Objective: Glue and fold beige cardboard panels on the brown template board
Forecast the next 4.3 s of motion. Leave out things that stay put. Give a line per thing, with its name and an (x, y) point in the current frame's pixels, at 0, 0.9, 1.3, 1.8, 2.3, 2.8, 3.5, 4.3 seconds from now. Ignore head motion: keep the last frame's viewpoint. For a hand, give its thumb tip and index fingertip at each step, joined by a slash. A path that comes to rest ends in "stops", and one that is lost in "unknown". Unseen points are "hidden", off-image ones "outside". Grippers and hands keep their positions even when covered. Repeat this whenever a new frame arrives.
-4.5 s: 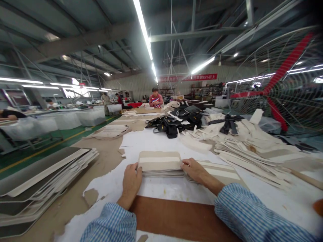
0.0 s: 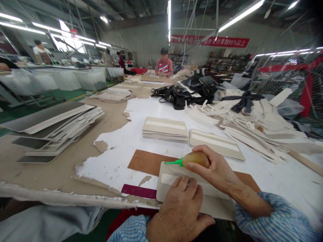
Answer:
beige cardboard panel: (199, 190) (198, 190) (197, 190) (197, 190) (195, 190) (194, 189) (192, 187) (191, 185)
amber glue bottle with green nozzle: (195, 161) (184, 155) (183, 153) (184, 152) (192, 152) (207, 155) (235, 161) (264, 171)
left hand: (219, 224)/(202, 194) (218, 223)/(201, 193) (218, 222)/(201, 193) (216, 221)/(201, 191) (216, 222)/(202, 190) (214, 221)/(202, 189) (211, 218)/(201, 187) (208, 214)/(201, 187)
right hand: (188, 163)/(192, 154) (180, 157)/(181, 151) (180, 155)/(181, 150) (182, 152)/(181, 148) (189, 154)/(189, 150) (201, 156)/(204, 152) (229, 160)/(231, 159) (254, 169)/(255, 167)

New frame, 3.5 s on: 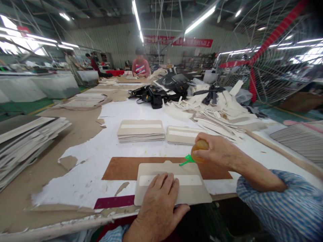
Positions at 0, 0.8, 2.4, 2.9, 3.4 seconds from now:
amber glue bottle with green nozzle: (200, 151) (224, 154) (261, 150) (267, 150) (267, 150)
narrow cream strip: hidden hidden hidden (227, 126) (220, 136)
right hand: (197, 151)/(199, 149) (218, 154)/(219, 152) (261, 151)/(271, 153) (226, 140)/(228, 138) (226, 142)/(223, 150)

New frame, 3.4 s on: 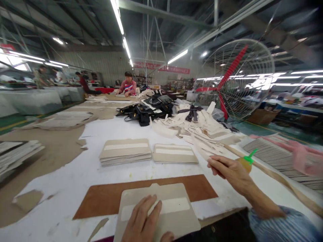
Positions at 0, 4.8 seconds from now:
narrow cream strip: (203, 153) (156, 186)
right hand: (209, 159)/(208, 167) (198, 174)/(194, 180)

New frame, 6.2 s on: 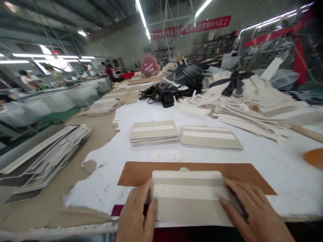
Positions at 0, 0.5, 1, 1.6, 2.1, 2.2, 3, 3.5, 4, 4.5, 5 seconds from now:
beige cardboard panel: (189, 198) (213, 166) (207, 134) stops
beige cardboard panel: (154, 130) (154, 130) (154, 130) (151, 129) (150, 130) (149, 130) (143, 125) (186, 204) (190, 201) (192, 200) (192, 204)
amber glue bottle with green nozzle: (314, 159) (314, 159) (314, 159) (314, 159) (314, 159) (314, 159) (314, 159) (314, 159) (314, 159) (314, 159) (278, 164)
narrow cream strip: (187, 175) (205, 144) (206, 126) stops
left hand: (151, 200)/(151, 181) (172, 165)/(169, 155) (190, 133)/(188, 127) (134, 136)/(131, 134) (135, 137)/(133, 136) (134, 136)/(132, 136) (125, 133)/(125, 134) (148, 210)/(154, 212) (148, 210)/(153, 206) (193, 217)/(190, 196) (204, 222)/(194, 199)
right hand: (223, 199)/(221, 181) (248, 159)/(245, 148) (229, 133)/(229, 131) (171, 130)/(176, 133) unknown

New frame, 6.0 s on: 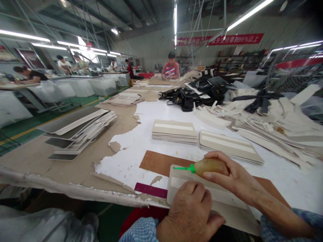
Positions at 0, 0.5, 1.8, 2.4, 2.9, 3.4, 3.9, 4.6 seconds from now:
beige cardboard panel: (212, 197) (212, 196) (209, 195) (207, 195) (205, 193) (204, 191) stops
amber glue bottle with green nozzle: (210, 168) (204, 166) (204, 160) (219, 162) (238, 166) (268, 175) (286, 181) (270, 177)
left hand: (226, 223)/(210, 200) (226, 222)/(210, 201) (221, 219)/(210, 201) (218, 216)/(211, 198) (216, 216)/(209, 195) (214, 213)/(210, 193) (214, 213)/(209, 193) (212, 211)/(208, 192)
right hand: (203, 172)/(205, 160) (197, 168)/(199, 161) (200, 162)/(201, 158) (215, 165)/(216, 160) (233, 166)/(236, 164) (258, 172)/(262, 172) (276, 178)/(277, 176) (262, 175)/(263, 172)

